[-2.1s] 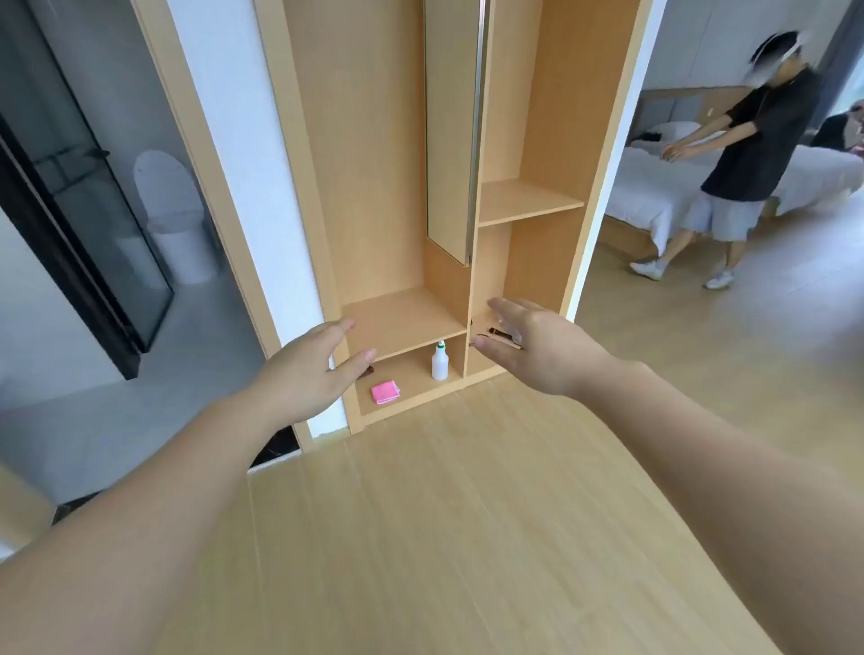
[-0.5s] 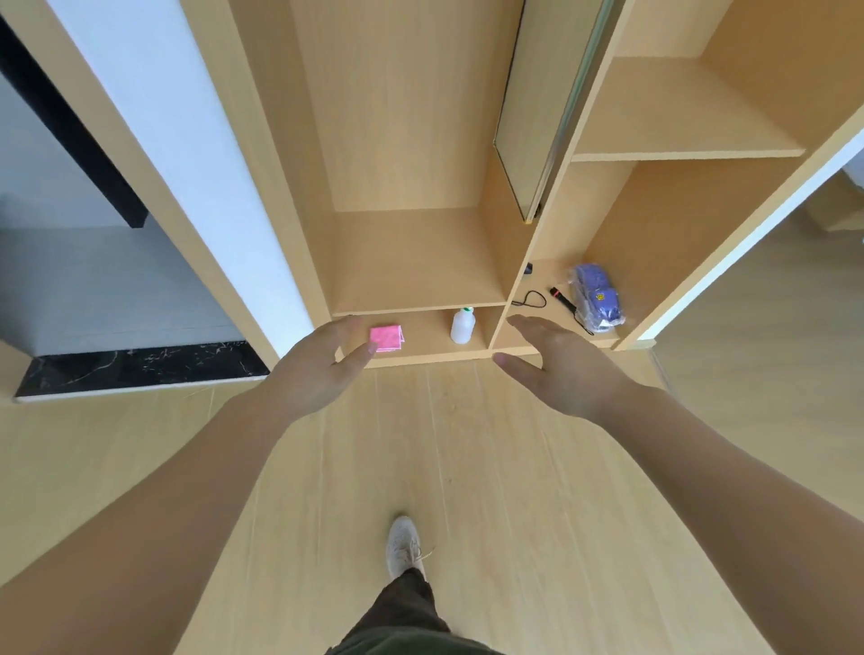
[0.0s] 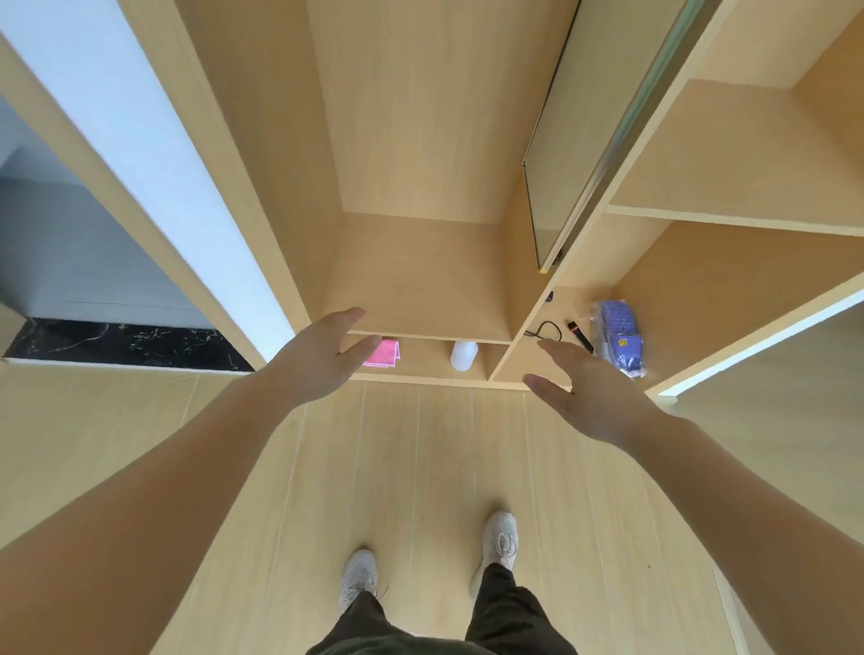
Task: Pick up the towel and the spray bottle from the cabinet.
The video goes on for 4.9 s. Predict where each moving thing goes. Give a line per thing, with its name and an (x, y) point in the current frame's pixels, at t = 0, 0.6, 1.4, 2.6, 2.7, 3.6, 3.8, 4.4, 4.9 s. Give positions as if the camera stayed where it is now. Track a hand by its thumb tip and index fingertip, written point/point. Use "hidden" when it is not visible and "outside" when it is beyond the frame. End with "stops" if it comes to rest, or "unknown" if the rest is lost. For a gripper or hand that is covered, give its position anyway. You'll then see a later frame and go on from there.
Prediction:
pink towel: (382, 352) (382, 352) (382, 352) (390, 355) (389, 360) (419, 355) (417, 358) (395, 365) (368, 289)
white spray bottle with green nozzle: (463, 355) (463, 355) (463, 355) (463, 355) (463, 355) (461, 351) (461, 350) (413, 387) (388, 304)
left hand: (373, 335)/(362, 305) (357, 312)/(333, 300) (360, 334)/(342, 329) (381, 358)/(383, 346) (381, 360)/(386, 351) (417, 355)/(422, 349) (415, 357)/(426, 342) (389, 370)/(394, 365) (369, 297)/(381, 283)
right hand: (529, 374)/(539, 337) (449, 279)/(443, 254) (386, 302)/(380, 286) (407, 373)/(407, 363) (408, 373)/(408, 364) (460, 345)/(478, 332) (461, 339)/(473, 332) (405, 373)/(412, 367) (377, 293)/(385, 281)

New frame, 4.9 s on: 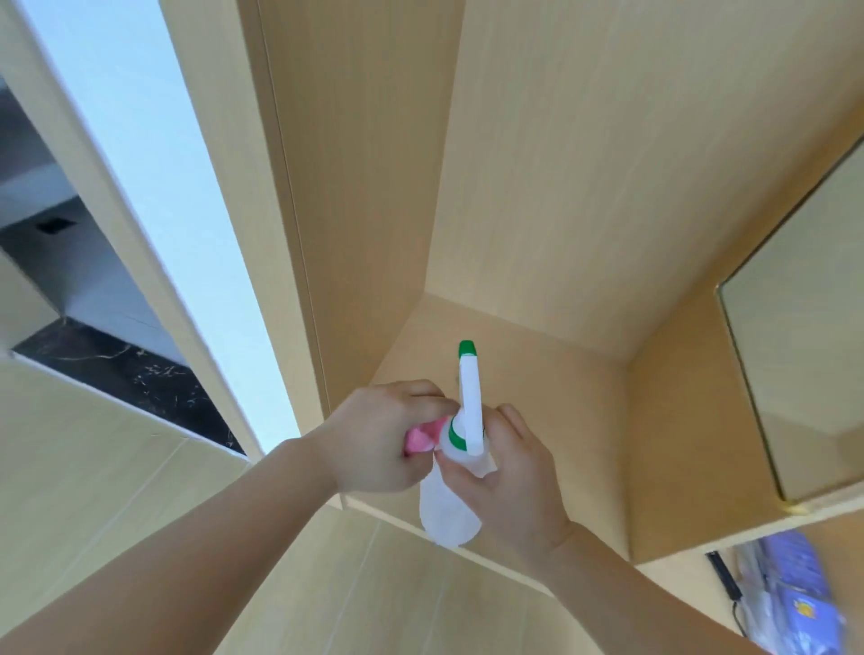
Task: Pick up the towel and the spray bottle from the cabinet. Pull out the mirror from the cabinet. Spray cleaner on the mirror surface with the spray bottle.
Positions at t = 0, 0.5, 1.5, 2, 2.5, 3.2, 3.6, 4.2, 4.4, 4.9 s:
tall metal-framed mirror: (807, 331) (807, 331) (807, 331) outside hidden hidden hidden hidden hidden hidden

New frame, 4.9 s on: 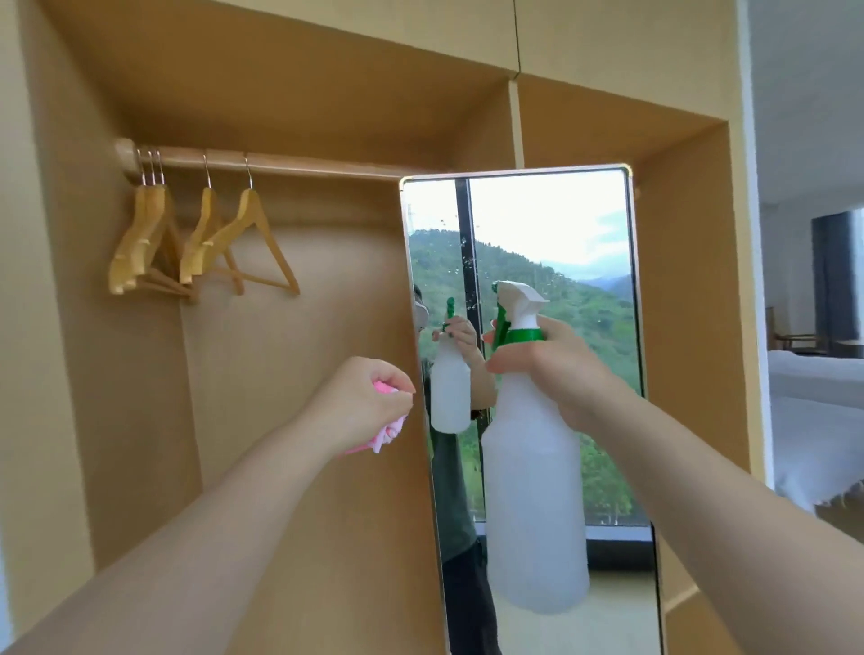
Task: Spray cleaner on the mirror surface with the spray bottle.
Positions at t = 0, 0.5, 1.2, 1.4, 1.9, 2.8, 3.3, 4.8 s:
pink towel: (387, 419) (399, 416) (447, 450) (438, 472) (430, 519) (394, 486) (406, 486) (412, 489)
white spray bottle with green nozzle: (533, 473) (631, 523) (780, 600) outside outside outside outside outside
tall metal-framed mirror: (533, 466) (533, 466) (533, 466) (533, 466) (533, 466) (529, 424) (529, 427) (527, 446)
left hand: (396, 400)/(417, 401) (412, 401)/(426, 413) (458, 433)/(472, 444) (447, 453)/(456, 466) (445, 494)/(455, 513) (404, 448)/(400, 421) (416, 451)/(420, 469) (427, 450)/(424, 463)
right hand: (486, 365)/(488, 348) (557, 381)/(555, 375) (679, 457)/(670, 439) (618, 507)/(617, 491) (638, 553)/(633, 542) outside/(583, 633) outside outside

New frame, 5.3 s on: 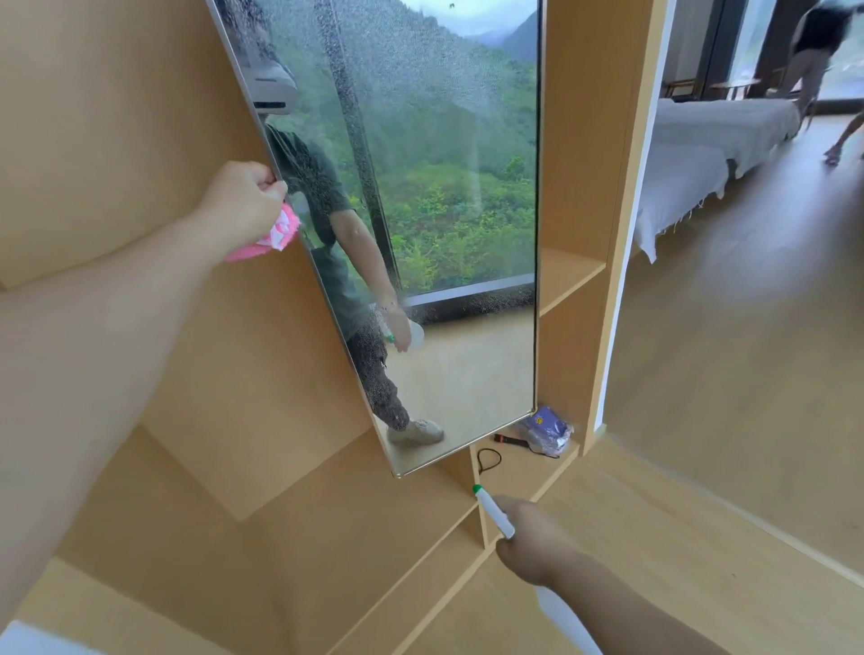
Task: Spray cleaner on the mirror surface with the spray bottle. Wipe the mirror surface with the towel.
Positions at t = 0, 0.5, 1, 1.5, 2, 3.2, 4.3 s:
pink towel: (273, 234) (272, 232) (409, 210) (538, 194) (581, 192) (580, 150) (470, 129)
white spray bottle with green nozzle: (569, 571) (560, 579) (624, 414) (649, 255) (567, 254) (529, 270) (529, 270)
tall metal-framed mirror: (413, 182) (414, 187) (413, 152) stops

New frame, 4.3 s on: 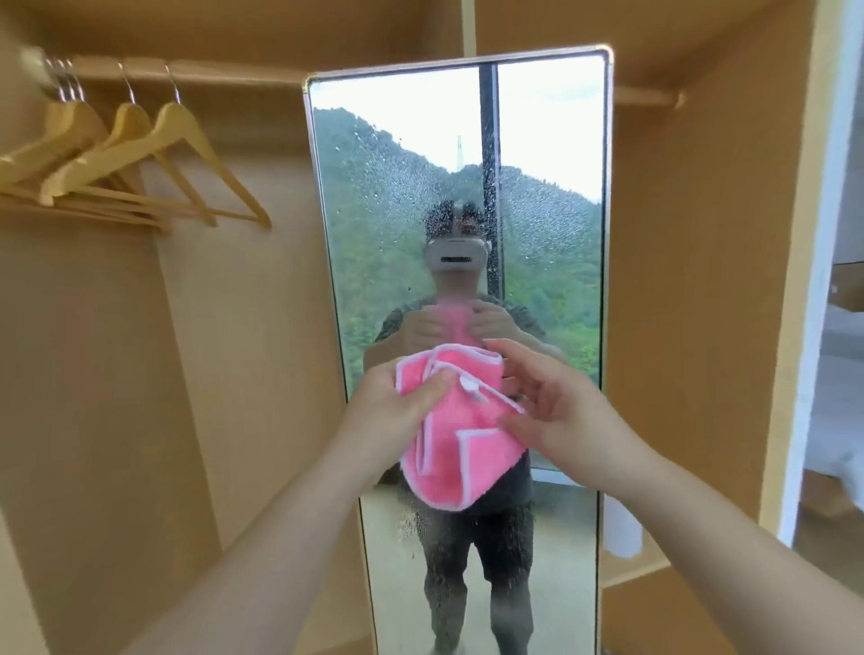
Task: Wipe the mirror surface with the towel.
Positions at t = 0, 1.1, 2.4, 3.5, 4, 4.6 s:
pink towel: (458, 427) (455, 440) (390, 193) (554, 195) (482, 202) (395, 246)
tall metal-framed mirror: (473, 385) (473, 385) (488, 318) (463, 318) (458, 324) (458, 338)
left hand: (451, 370)/(463, 368) (428, 367)/(420, 333) (338, 95)/(334, 118) (305, 101)/(326, 115) (300, 114)/(322, 141) (305, 119)/(345, 140)
right hand: (490, 422)/(473, 349) (490, 396)/(473, 399) (401, 172)/(416, 137) (543, 144)/(569, 112) (443, 168)/(458, 126) (339, 227)/(340, 185)

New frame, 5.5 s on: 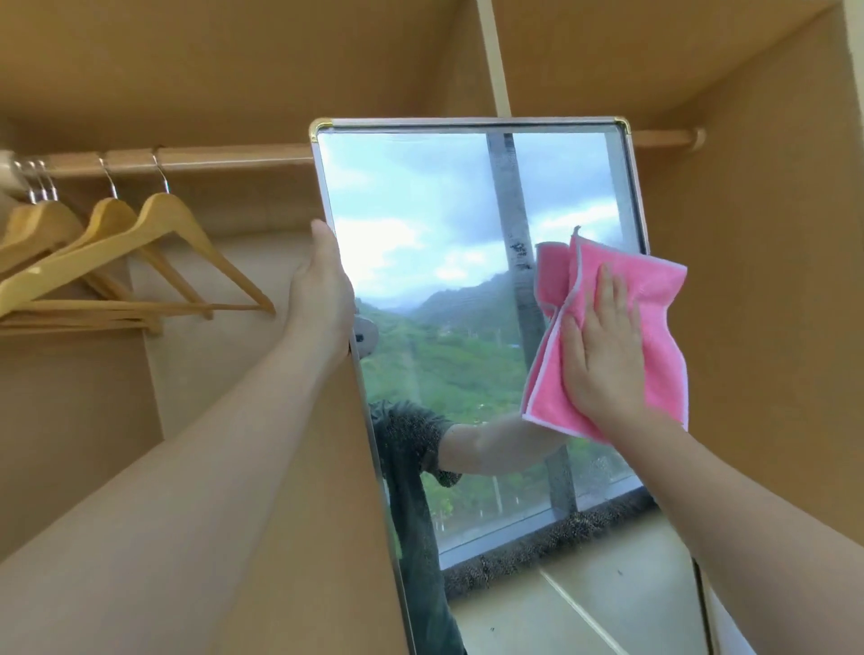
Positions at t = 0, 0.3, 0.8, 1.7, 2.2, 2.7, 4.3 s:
pink towel: (610, 340) (460, 428) (444, 441) (652, 436) (469, 548) (555, 555) outside
tall metal-framed mirror: (520, 432) (523, 458) (522, 454) (530, 453) (533, 450) (537, 446) (528, 491)
left hand: (313, 213)/(331, 240) (343, 339)/(384, 345) (353, 365)/(385, 371) (346, 344)/(375, 369) unknown
right hand: (573, 312)/(597, 267) (401, 417)/(400, 357) (389, 432)/(385, 376) (623, 410)/(652, 368) (405, 564)/(402, 490) (504, 567)/(496, 504) outside/(479, 621)

